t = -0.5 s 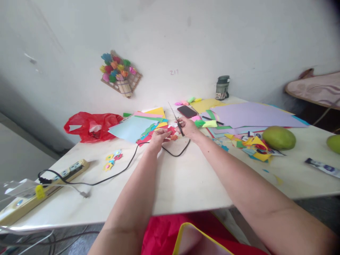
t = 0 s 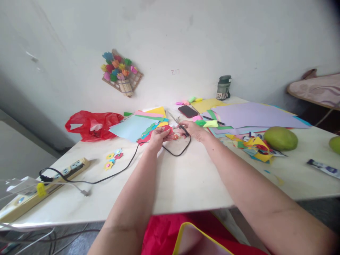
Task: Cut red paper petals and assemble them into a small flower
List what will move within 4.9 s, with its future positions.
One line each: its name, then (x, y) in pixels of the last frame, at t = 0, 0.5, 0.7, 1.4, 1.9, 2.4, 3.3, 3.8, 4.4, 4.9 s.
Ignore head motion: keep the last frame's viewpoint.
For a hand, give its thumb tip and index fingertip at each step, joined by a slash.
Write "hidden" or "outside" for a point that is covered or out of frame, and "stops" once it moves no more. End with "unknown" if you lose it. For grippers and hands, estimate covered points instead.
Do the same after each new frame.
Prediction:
black-handled scissors: (179, 125) (179, 130) (178, 131) (179, 132) (178, 134) stops
right hand: (175, 132)/(177, 129) (178, 134)/(182, 136) (177, 135)/(182, 137) (178, 136)/(181, 138) (177, 137)/(180, 138) stops

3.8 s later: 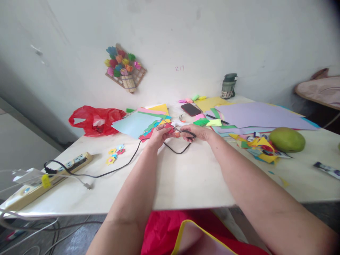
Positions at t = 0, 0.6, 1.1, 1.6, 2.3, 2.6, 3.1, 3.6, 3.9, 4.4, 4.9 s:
black-handled scissors: (180, 131) (180, 131) (179, 132) (180, 131) (181, 119) (180, 122) (179, 127) (180, 129) stops
right hand: (179, 136)/(181, 136) (178, 135)/(180, 135) (178, 135)/(180, 135) (178, 135)/(180, 135) (175, 128)/(179, 122) (175, 130)/(177, 124) (178, 131)/(183, 134) (179, 132)/(184, 135) (179, 132)/(184, 135) (178, 133)/(182, 135) (179, 136)/(180, 135)

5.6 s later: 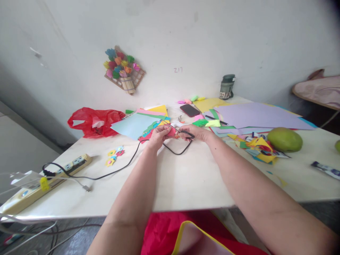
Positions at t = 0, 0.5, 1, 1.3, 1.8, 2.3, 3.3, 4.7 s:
black-handled scissors: (178, 131) (179, 131) (182, 122) (180, 122) (180, 121) (187, 119) (178, 128) (177, 131)
right hand: (177, 135)/(180, 136) (177, 136)/(179, 136) (179, 131)/(180, 126) (176, 130)/(178, 125) (177, 130)/(177, 123) (179, 124)/(183, 122) (176, 132)/(179, 135) (176, 135)/(180, 137)

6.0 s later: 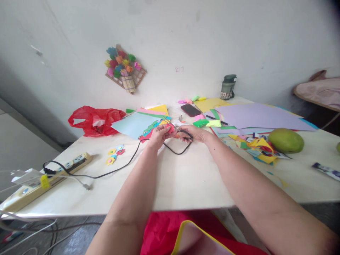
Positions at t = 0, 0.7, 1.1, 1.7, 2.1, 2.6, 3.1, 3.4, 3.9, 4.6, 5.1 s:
black-handled scissors: (178, 130) (178, 130) (178, 130) (178, 130) (180, 128) (184, 121) (182, 119) (181, 119) (190, 120) (192, 124) (191, 120)
left hand: (171, 127)/(169, 129) (171, 127)/(169, 129) (172, 128)/(169, 129) (171, 127)/(169, 129) (172, 127)/(169, 129) (172, 129)/(171, 130) (175, 132)/(173, 133) (176, 132)/(174, 134) (176, 131)/(173, 134) (176, 130)/(173, 123) (175, 132)/(173, 130)
right hand: (176, 133)/(180, 136) (176, 133)/(180, 135) (176, 132)/(179, 135) (175, 136)/(179, 136) (178, 131)/(183, 135) (180, 129)/(183, 125) (179, 129)/(180, 122) (180, 129)/(179, 122) (188, 126)/(190, 120) (192, 129)/(194, 124) (186, 125)/(188, 123)

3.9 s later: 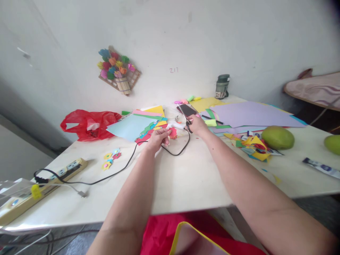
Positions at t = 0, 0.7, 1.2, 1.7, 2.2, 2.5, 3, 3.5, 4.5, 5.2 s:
black-handled scissors: (186, 120) (189, 124) (187, 121) (181, 121) (177, 121) (177, 124) (178, 126) (178, 127) (179, 129) (177, 122)
left hand: (172, 132)/(170, 136) (172, 131)/(170, 124) (172, 133)/(170, 132) (174, 135)/(173, 127) (175, 134)/(174, 131) (177, 134)/(174, 136) (172, 130)/(170, 132) (172, 129)/(170, 131) (172, 131)/(166, 135) (177, 134)/(174, 137)
right hand: (185, 127)/(186, 121) (189, 130)/(190, 125) (182, 126)/(185, 124) (179, 130)/(180, 123) (177, 132)/(177, 124) (176, 132)/(175, 125) (174, 132)/(177, 131) unknown

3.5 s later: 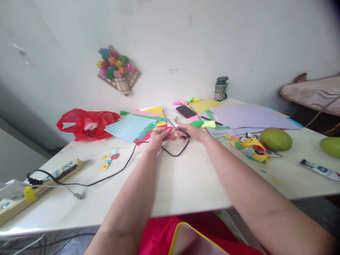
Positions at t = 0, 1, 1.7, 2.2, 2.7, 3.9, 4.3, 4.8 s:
left hand: (172, 129)/(170, 131) (172, 132)/(165, 136) (177, 135)/(173, 138) (175, 132)/(171, 136) (173, 131)/(170, 134) (171, 131)/(169, 134) (173, 133)/(169, 132) (175, 134)/(173, 132)

